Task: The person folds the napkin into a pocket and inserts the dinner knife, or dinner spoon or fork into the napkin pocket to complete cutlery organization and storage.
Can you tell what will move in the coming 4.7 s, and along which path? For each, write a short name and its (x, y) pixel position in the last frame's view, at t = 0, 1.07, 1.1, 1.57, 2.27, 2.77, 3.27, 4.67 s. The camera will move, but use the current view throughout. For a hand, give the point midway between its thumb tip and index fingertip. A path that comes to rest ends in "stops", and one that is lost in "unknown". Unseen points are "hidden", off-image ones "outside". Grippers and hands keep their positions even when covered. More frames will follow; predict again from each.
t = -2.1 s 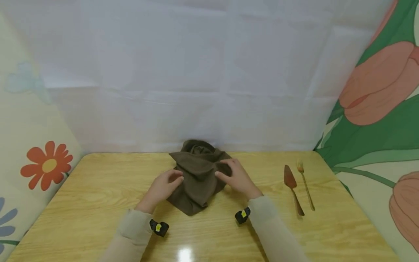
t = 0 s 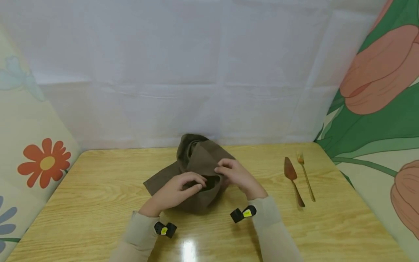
brown cloth napkin: (198, 173) (206, 175) (206, 173) (195, 169) (190, 197) (192, 199) (190, 207) (197, 205)
left hand: (191, 184) (165, 179) (164, 178) (125, 167) (123, 175) (141, 171) (132, 170) (132, 180)
right hand: (203, 169) (237, 153) (238, 153) (245, 170) (224, 164) (206, 183) (213, 188) (232, 160)

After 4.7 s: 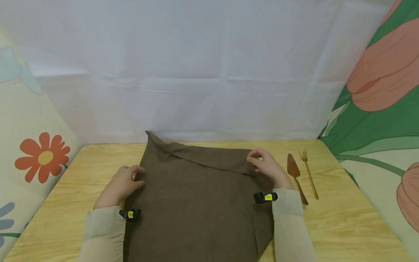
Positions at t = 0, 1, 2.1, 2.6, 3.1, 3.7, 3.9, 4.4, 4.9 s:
brown cloth napkin: (198, 202) (197, 207) (199, 199) (200, 199) (203, 198) (207, 201) (208, 205) (207, 208) (206, 204)
left hand: (132, 175) (151, 189) (150, 191) (150, 192) (140, 198) (137, 209) (136, 211) (131, 213) (141, 181)
right hand: (234, 156) (235, 174) (241, 142) (241, 211) (278, 234) (244, 205) (246, 210) (244, 197) (241, 166)

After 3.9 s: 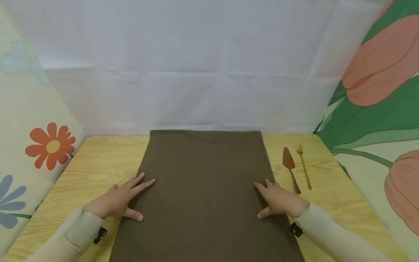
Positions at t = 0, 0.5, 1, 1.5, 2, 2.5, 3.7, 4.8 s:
left hand: (138, 198) (134, 199) (142, 170) (144, 162) (176, 167) (155, 169) (149, 217) (132, 152)
right hand: (242, 198) (241, 186) (238, 158) (237, 153) (200, 166) (226, 167) (232, 206) (246, 143)

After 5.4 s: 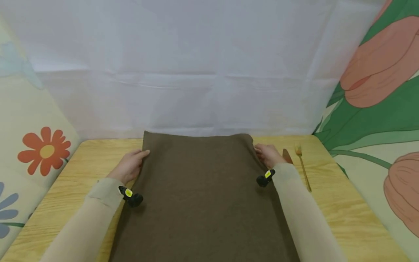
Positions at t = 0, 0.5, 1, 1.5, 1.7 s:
left hand: (140, 150) (135, 146) (139, 137) (140, 130) (138, 128)
right hand: (239, 147) (238, 148) (245, 142) (245, 130) (248, 126)

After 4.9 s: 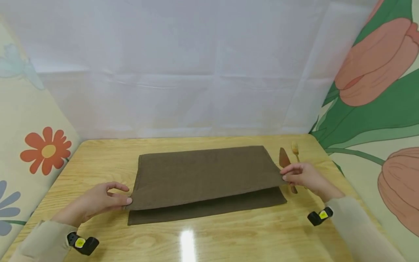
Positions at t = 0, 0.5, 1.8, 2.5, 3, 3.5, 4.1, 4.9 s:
left hand: (119, 193) (124, 199) (127, 213) (128, 213) (134, 195) (177, 163) (185, 172) (155, 173)
right hand: (267, 174) (265, 188) (269, 196) (271, 201) (260, 189) (220, 164) (206, 168) (224, 162)

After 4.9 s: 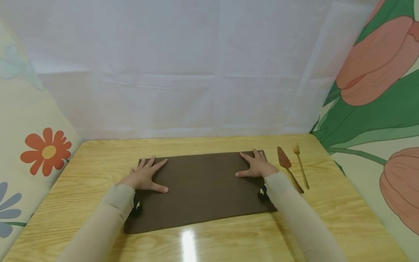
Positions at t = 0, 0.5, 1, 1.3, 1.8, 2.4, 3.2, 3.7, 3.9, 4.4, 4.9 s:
brown cloth napkin: (203, 189) (198, 187) (194, 184) (194, 181) stops
left hand: (156, 174) (148, 170) (143, 169) (142, 165) (163, 157) (199, 150) (197, 153) (203, 148) (203, 148) (206, 146) (211, 143)
right hand: (225, 162) (229, 158) (239, 161) (245, 166) (251, 185) (253, 190) (250, 185) (249, 184) (250, 181) (246, 170) (241, 166)

